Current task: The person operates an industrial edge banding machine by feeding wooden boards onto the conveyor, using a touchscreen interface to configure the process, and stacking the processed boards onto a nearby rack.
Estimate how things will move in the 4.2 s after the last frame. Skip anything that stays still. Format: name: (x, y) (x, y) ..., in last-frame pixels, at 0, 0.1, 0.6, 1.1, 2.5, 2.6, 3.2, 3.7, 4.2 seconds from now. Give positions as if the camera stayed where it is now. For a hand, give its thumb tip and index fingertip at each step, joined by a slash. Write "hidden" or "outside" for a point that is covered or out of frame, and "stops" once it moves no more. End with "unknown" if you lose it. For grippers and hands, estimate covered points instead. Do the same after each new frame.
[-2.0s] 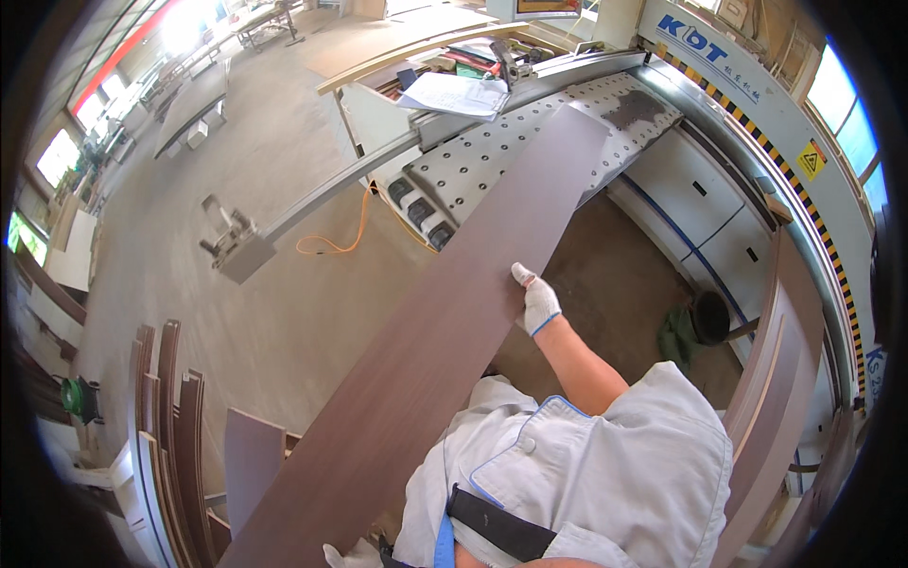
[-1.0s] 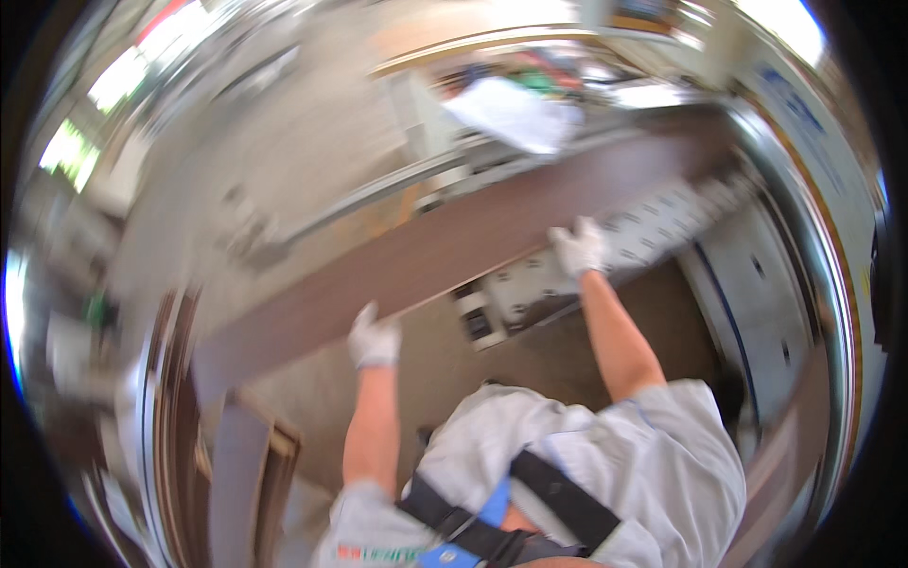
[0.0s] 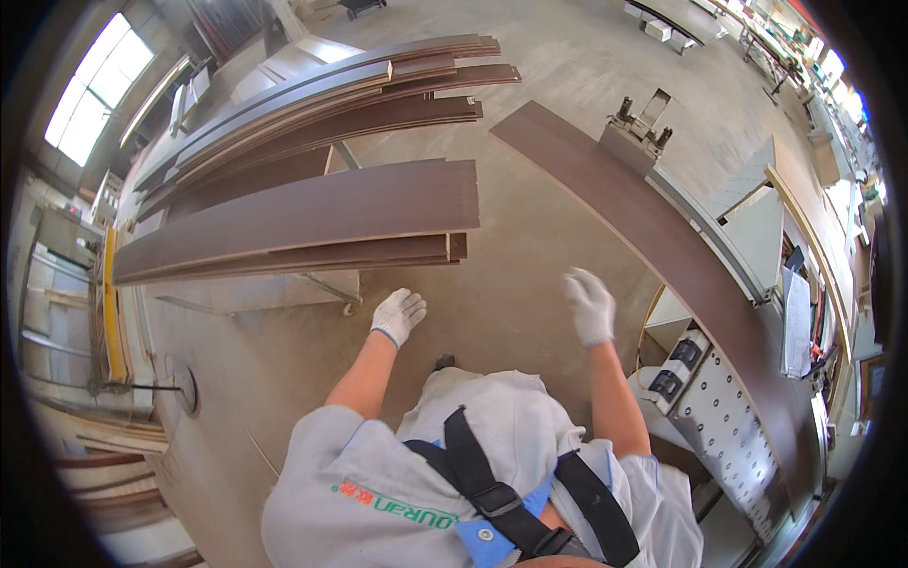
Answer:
long brown wooden board: (674, 253) (674, 253) (674, 253) (674, 253) (674, 253) (674, 253) (674, 253) (674, 253) (718, 275)
long brown wooden board: (284, 217) (284, 217) (324, 270) (395, 334) (682, 408) (689, 401) (685, 402) (627, 340) (619, 347)
left hand: (397, 291)/(410, 290) (366, 286)/(379, 285) (243, 285)/(254, 282) (395, 377)/(405, 367) (583, 325)/(584, 329) (563, 284)/(560, 285) (575, 297)/(564, 296) (497, 169)/(481, 153) (491, 143)/(489, 134)
right hand: (575, 280)/(579, 271) (509, 246)/(512, 246) (505, 305)/(504, 310) (621, 421)/(631, 407) (722, 491)/(719, 498) (734, 488)/(726, 500) (745, 481)/(737, 493) (717, 460)/(718, 482) (713, 446)/(717, 458)

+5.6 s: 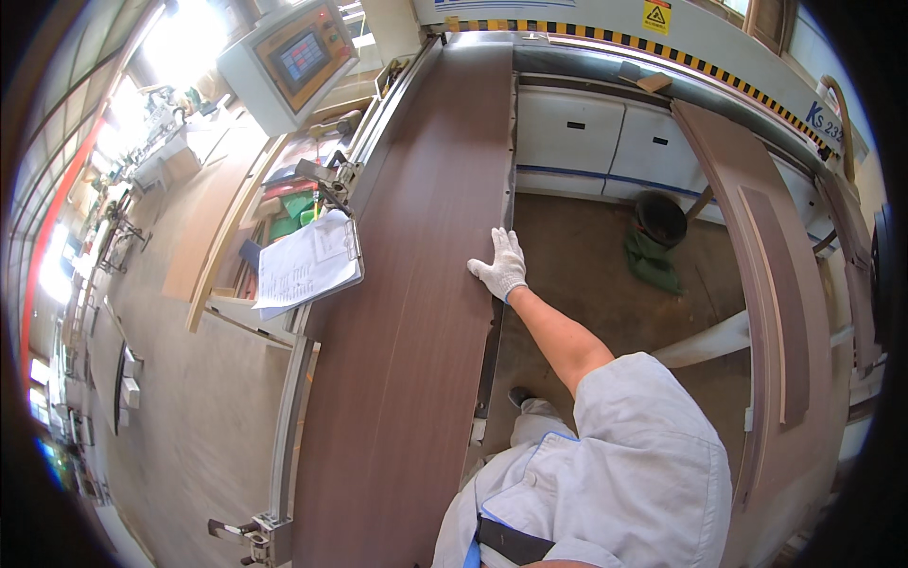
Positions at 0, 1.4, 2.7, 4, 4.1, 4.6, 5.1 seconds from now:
long brown wooden board: (366, 315) (389, 221) (394, 215) (379, 251) stops
long brown wooden board: (440, 334) (432, 277) (465, 309) (434, 323) (449, 334) (444, 316) (444, 316)
left hand: outside (442, 222)/(402, 220) (432, 202)/(402, 212) (495, 160)/(455, 153) (508, 152)/(468, 142) (509, 141)/(467, 140) (508, 137)/(468, 136)
right hand: (472, 263)/(498, 230) (515, 134)/(512, 130) (469, 53)/(476, 56) (455, 92)/(449, 81) (452, 94)/(447, 87) (354, 75)/(338, 54) (417, 110)/(391, 97)

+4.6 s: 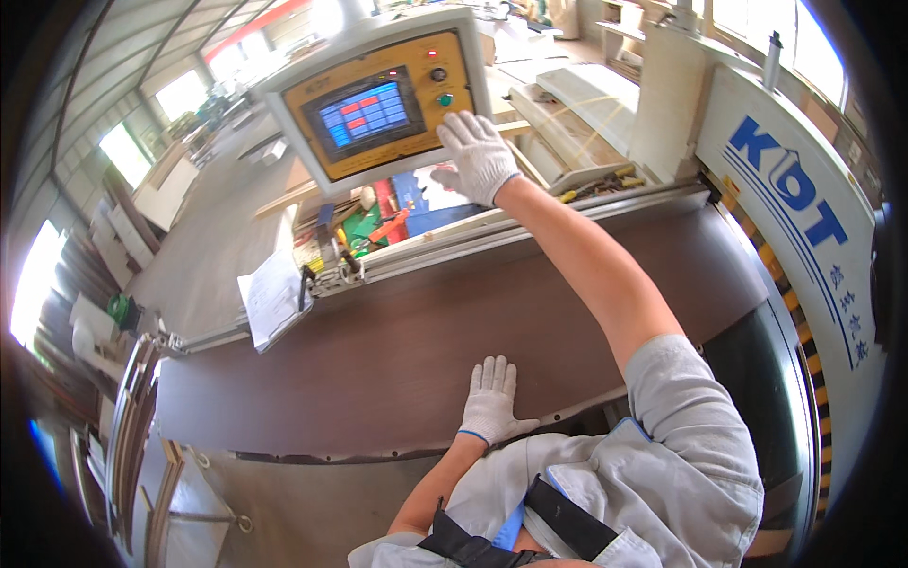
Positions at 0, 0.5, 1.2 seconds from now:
left hand: (533, 420)/(507, 364) (538, 415)/(513, 362) (538, 415)/(520, 377)
right hand: (439, 175)/(445, 127) (467, 288)/(462, 242) (592, 360)/(608, 328)

